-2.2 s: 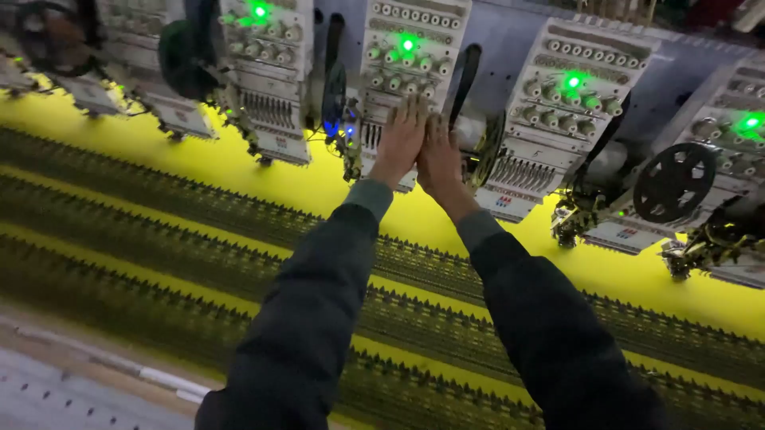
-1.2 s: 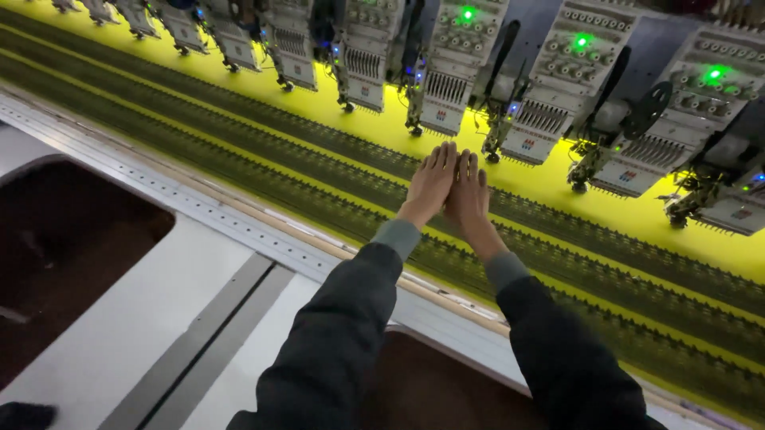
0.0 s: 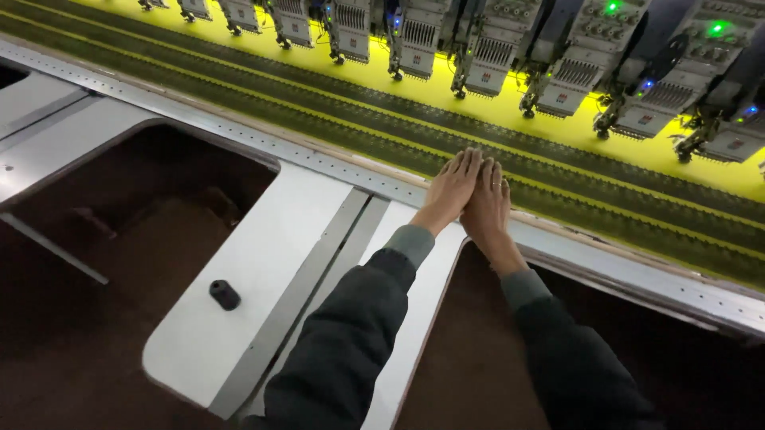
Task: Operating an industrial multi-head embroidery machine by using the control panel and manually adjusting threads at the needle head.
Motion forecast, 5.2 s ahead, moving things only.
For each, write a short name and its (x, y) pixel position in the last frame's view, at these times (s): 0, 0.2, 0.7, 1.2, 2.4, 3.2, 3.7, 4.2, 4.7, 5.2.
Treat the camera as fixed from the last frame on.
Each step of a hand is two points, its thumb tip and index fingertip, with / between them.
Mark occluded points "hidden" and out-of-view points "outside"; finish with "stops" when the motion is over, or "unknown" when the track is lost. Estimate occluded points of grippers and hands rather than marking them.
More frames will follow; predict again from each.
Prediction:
left hand: (461, 206)/(479, 151) (460, 209)/(482, 152) (444, 216)/(469, 170) (439, 207)/(461, 173) (496, 202)/(523, 159) (561, 75)/(582, 54) (580, 53)/(577, 59) (586, 41)/(590, 41) stops
right hand: (461, 211)/(477, 162) (459, 212)/(480, 163) (435, 226)/(459, 184) (426, 219)/(454, 183) (507, 209)/(525, 177) (561, 87)/(568, 72) (587, 45)/(590, 35) (591, 41)/(588, 51) (588, 36)/(587, 44) (593, 27)/(594, 25)

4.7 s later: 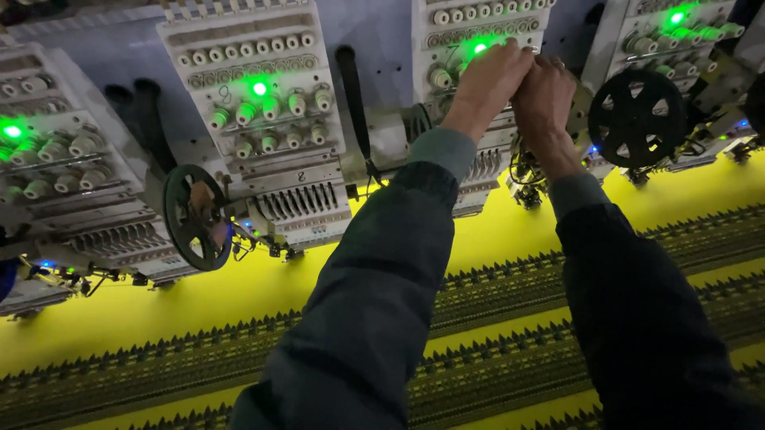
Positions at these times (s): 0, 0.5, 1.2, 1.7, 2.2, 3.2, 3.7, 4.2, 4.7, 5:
black spoked sequin reel: (420, 134) (420, 134) (420, 134) (420, 134) (420, 134) (420, 134) (420, 134) (420, 134) (423, 160) (431, 166)
left hand: (518, 74)/(526, 57) (518, 77)/(525, 65) (509, 75)/(515, 70) (501, 73)/(510, 68) (494, 82)/(506, 66) (505, 76)/(510, 62) (479, 80)/(492, 86) (464, 119)/(458, 132) (488, 145)/(491, 129) (472, 178)/(452, 133)
right hand: (516, 65)/(520, 77) (527, 54)/(530, 49) (521, 3)/outside (512, 6)/outside (509, 94)/(509, 101) (485, 97)/(491, 106) (504, 115)/(498, 130) (496, 169)/(493, 132) (447, 271)/(447, 246) (441, 282)/(451, 246)

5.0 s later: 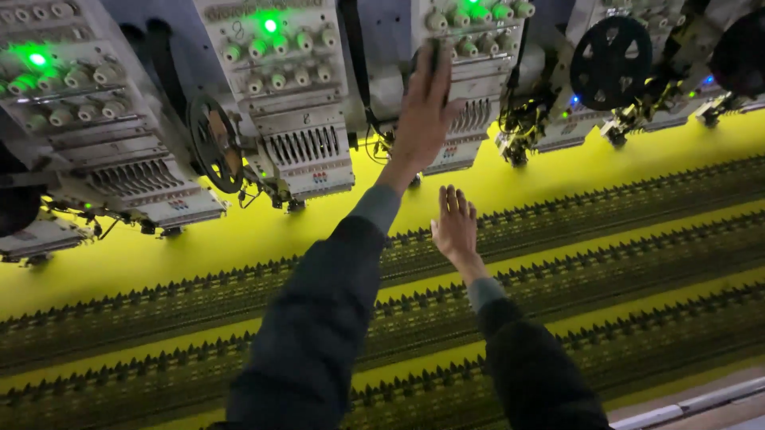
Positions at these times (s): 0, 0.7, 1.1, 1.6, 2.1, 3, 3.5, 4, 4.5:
black spoked sequin reel: (427, 96) (438, 127) stops
left hand: (464, 98)/(447, 48) (406, 213)/(403, 188) (405, 236)/(411, 209) (405, 220)/(410, 199) (406, 197)/(406, 190) (399, 190)/(398, 190) (398, 188)/(397, 187) (399, 191)/(397, 193) (405, 190)/(404, 190)
right hand: (433, 221)/(444, 186) (415, 237)/(426, 212) (418, 231)/(424, 207) (415, 210)/(418, 193) (416, 202)/(416, 185) (417, 206)/(411, 196) stops

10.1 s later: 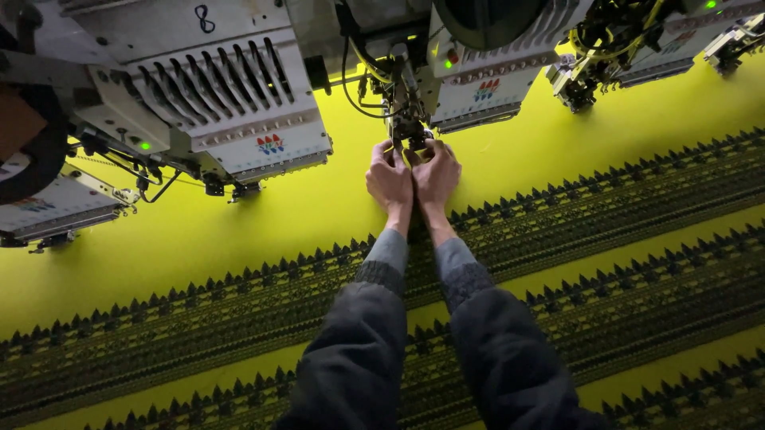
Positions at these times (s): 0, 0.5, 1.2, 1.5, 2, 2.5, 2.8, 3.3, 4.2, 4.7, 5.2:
left hand: (396, 150)/(393, 143) (396, 150)/(394, 142) (395, 149)/(388, 139) (396, 161)/(386, 145) (318, 199)/(312, 183) (293, 191)/(288, 180) (318, 170)/(311, 170) (328, 168)/(320, 168) stops
right hand: (408, 153)/(425, 142) (405, 154)/(433, 143) (405, 151)/(421, 146) (409, 151)/(421, 147) (379, 180)/(390, 165) (331, 201)/(324, 185) (343, 183)/(336, 166) (348, 181)/(332, 167) (345, 181)/(340, 169) (348, 181)/(337, 166) (343, 182)/(340, 174)

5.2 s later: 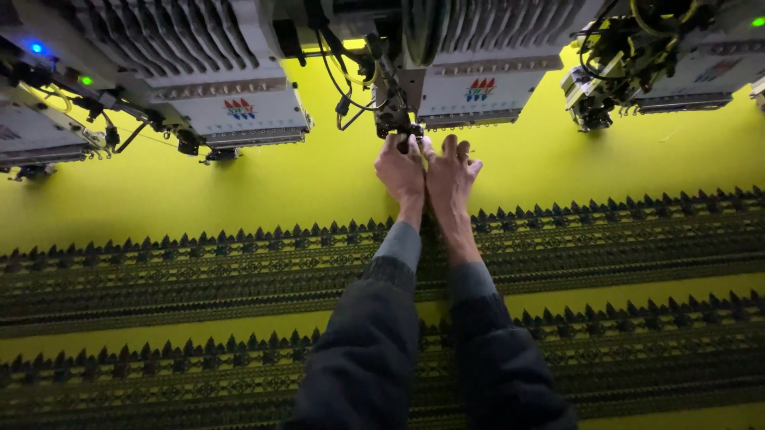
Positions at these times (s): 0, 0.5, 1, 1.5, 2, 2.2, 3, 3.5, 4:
left hand: (413, 139)/(408, 138) (421, 147)/(410, 140) (360, 168)/(361, 159) (330, 157)/(321, 148) (328, 143)/(321, 143) stops
right hand: (428, 155)/(425, 147) (434, 157)/(428, 147) (458, 175)/(461, 151) (374, 177)/(367, 156) (358, 166)/(347, 149) (357, 165)/(342, 151) (356, 164)/(344, 148) (355, 161)/(342, 147) (347, 163)/(346, 151)

